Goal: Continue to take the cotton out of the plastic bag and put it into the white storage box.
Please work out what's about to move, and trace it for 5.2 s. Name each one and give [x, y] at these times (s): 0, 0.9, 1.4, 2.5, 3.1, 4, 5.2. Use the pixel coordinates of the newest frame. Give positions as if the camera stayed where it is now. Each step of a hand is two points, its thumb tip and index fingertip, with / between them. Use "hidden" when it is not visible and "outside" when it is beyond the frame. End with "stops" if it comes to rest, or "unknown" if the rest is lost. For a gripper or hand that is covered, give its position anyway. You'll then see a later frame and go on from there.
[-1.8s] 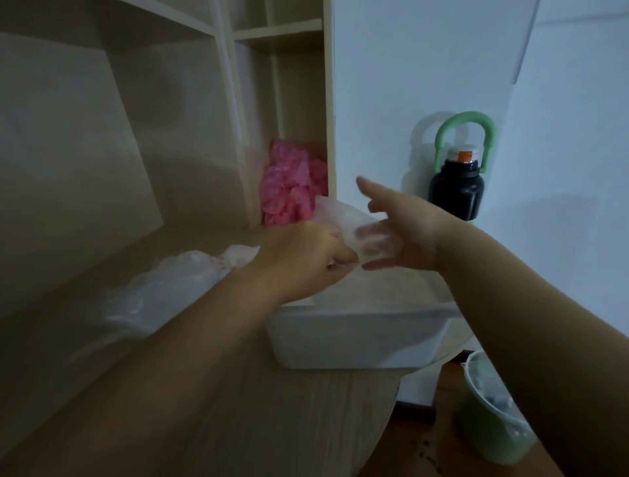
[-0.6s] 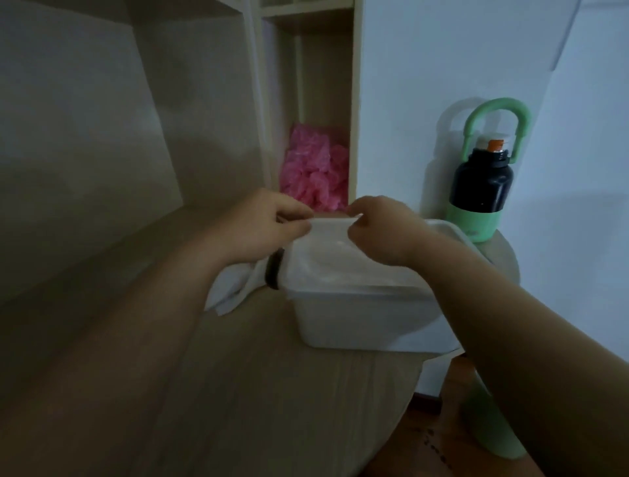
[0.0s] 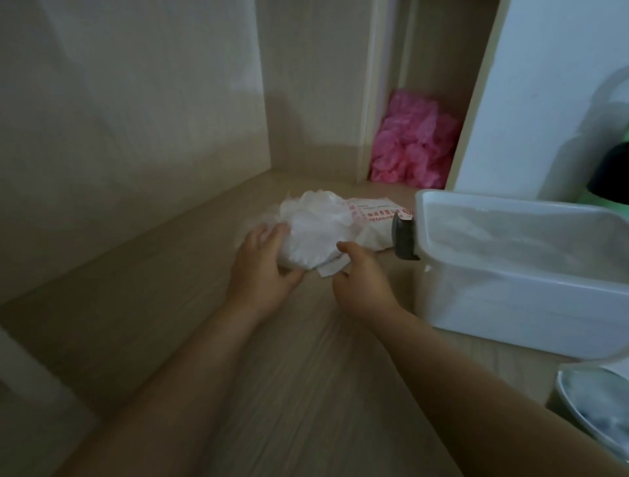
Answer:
stack of clear plastic gloves: [310, 231] [292, 251] [294, 244] [311, 263] [262, 261] [298, 255] [311, 265]
white plastic bag with red print: [378, 216] [378, 216] [378, 216] [378, 216] [333, 220] [337, 213] [337, 213]
left hand: [307, 262]/[282, 216] [269, 235]/[247, 212] [306, 286]/[305, 283] [310, 292]/[317, 288] [318, 279]/[316, 267] [309, 288]/[312, 296] [351, 128]/[275, 122]
right hand: [337, 271]/[335, 236] [318, 258]/[326, 270] [322, 264]/[329, 259] [339, 243]/[332, 241] [313, 259]/[303, 250] [342, 278]/[333, 247] [410, 144]/[408, 152]

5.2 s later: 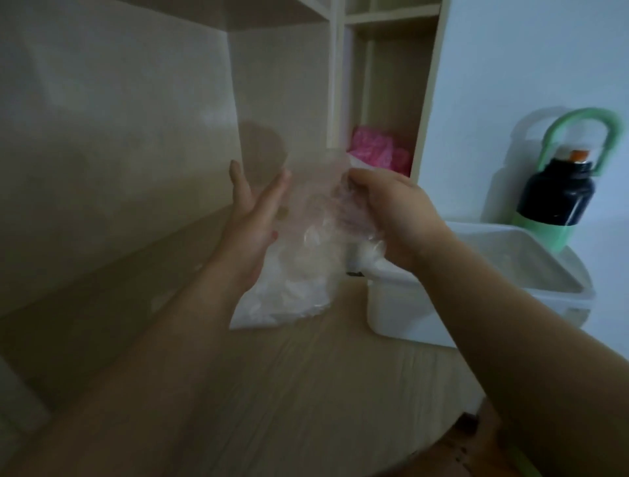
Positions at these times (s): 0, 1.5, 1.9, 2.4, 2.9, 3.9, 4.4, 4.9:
clear plastic glove: [324, 207] [424, 260] [424, 260] [424, 260] [424, 260] [424, 260] hidden hidden
clear plastic glove: hidden hidden hidden hidden hidden [272, 241] [336, 228] [412, 188]
left hand: [291, 167]/[238, 160] [419, 217]/[426, 210] [274, 269]/[281, 263] [258, 307]/[260, 312] [269, 305]/[271, 302] [265, 285]/[237, 254] [356, 198]/[339, 196] [374, 157]/[363, 163]
right hand: [342, 179]/[339, 185] [468, 230]/[447, 223] [296, 257]/[281, 248] [293, 319]/[293, 283] [282, 314]/[295, 327] [285, 228]/[282, 204] [341, 159]/[354, 156] [426, 178]/[436, 168]

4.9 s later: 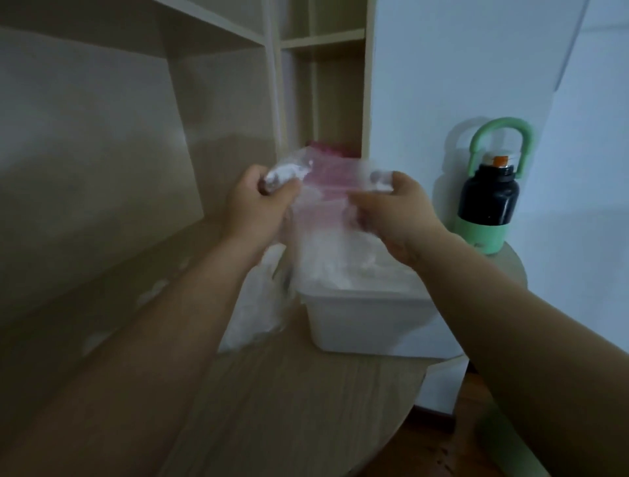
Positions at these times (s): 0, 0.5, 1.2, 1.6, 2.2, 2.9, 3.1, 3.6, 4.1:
clear plastic glove: [329, 207] [371, 267] [385, 270] [369, 262] stops
clear plastic glove: hidden hidden hidden hidden hidden hidden [183, 302] [196, 264] [208, 254]
left hand: [296, 178]/[284, 185] [360, 233]/[365, 228] [379, 283]/[368, 275] [247, 235]/[247, 210] [201, 339]/[187, 321] [200, 342]/[192, 344] [180, 327]/[173, 333] [162, 257]/[175, 256] [174, 241]/[186, 244]
right hand: [345, 195]/[354, 185] [409, 243]/[433, 203] [399, 286]/[399, 270] [285, 240]/[285, 215] [222, 340]/[234, 303] [213, 347]/[239, 298] [209, 351]/[243, 295] [180, 321]/[222, 272] [215, 269]/[257, 238]

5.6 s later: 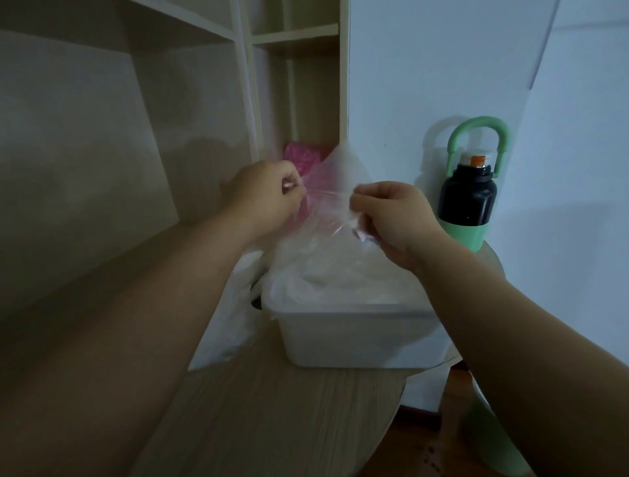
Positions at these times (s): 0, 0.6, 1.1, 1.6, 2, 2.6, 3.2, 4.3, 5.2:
clear plastic glove: [324, 226] [368, 279] [358, 273] [338, 267] [338, 267] [338, 267] [338, 267] [338, 267] hidden
clear plastic glove: hidden hidden hidden hidden hidden hidden hidden [130, 309] [227, 232]
left hand: [305, 186]/[304, 190] [345, 301]/[354, 287] [352, 285]/[349, 265] [142, 309]/[150, 292] [175, 347]/[154, 332] [167, 351]/[157, 354] [168, 351]/[155, 343] [106, 280]/[106, 279] [182, 216]/[158, 193]
right hand: [352, 210]/[350, 216] [397, 251]/[395, 213] [371, 278]/[375, 270] [171, 317]/[163, 297] [205, 342]/[206, 314] [175, 350]/[216, 303] [206, 338]/[210, 314] [161, 360]/[230, 281] [271, 222]/[280, 210]

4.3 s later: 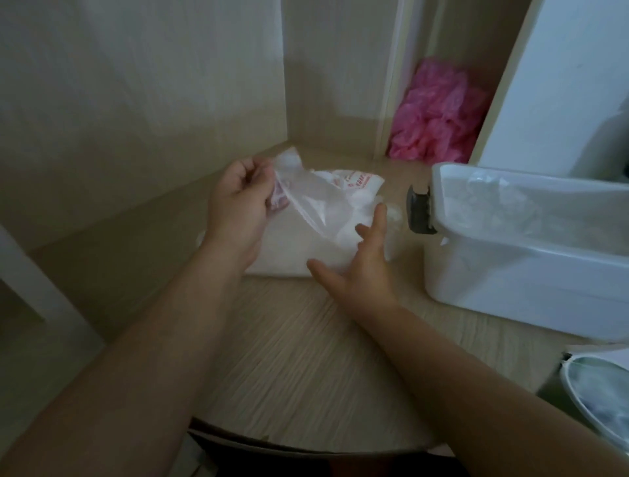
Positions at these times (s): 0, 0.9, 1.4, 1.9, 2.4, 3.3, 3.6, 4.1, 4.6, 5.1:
clear plastic glove: [313, 197] [477, 116] [590, 219] [609, 206] [574, 207] [577, 229] [577, 229] [577, 229] [577, 229] hidden
clear plastic glove: hidden [372, 323] [372, 323] [372, 323] [372, 323] [372, 323] [372, 323] [321, 295] [329, 234] [402, 144]
left hand: [268, 170]/[274, 168] [364, 109]/[342, 78] [535, 205]/[541, 189] [541, 247]/[547, 215] [525, 238]/[527, 212] [521, 186]/[509, 180] [415, 161]/[423, 161] [301, 295]/[297, 281] [318, 203]/[327, 200] [330, 167]/[319, 166]
right hand: [307, 259]/[379, 197] [477, 128]/[495, 113] [576, 225]/[593, 218] [608, 187]/outside [558, 258]/[531, 237] [538, 196]/[538, 172] [444, 163]/[433, 163] [335, 290]/[342, 263] [330, 281]/[355, 227] [485, 129]/[465, 135]

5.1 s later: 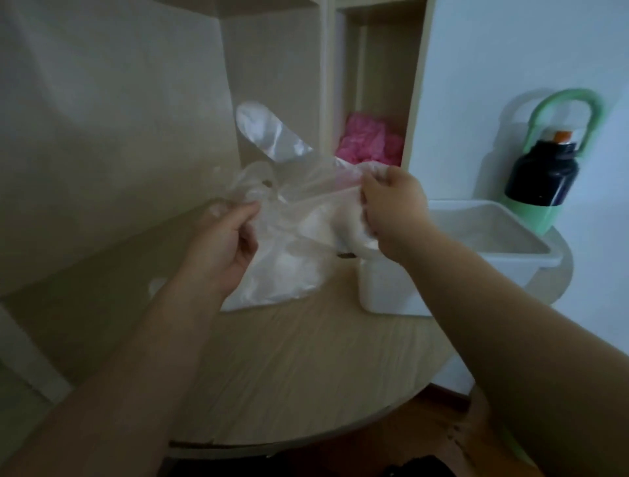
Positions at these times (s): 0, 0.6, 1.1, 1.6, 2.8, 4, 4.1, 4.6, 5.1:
clear plastic glove: [305, 187] [454, 229] [428, 243] [391, 235] [391, 235] hidden hidden hidden hidden
clear plastic glove: hidden hidden hidden hidden [266, 276] [346, 187] [387, 202] [430, 242] [424, 241]
left hand: [259, 206]/[249, 207] [444, 239]/[445, 223] [411, 273]/[414, 273] [363, 183]/[373, 175] [255, 289]/[255, 288] [250, 162]/[217, 148] [299, 162]/[291, 144] [412, 251]/[422, 231] [418, 248]/[422, 232]
right hand: [367, 172]/[357, 176] [485, 199]/[501, 182] [451, 266]/[445, 262] [380, 198]/[380, 183] [263, 291]/[278, 265] [397, 170]/[393, 150] [437, 186]/[432, 165] [460, 219]/[462, 181] [448, 253]/[439, 232]

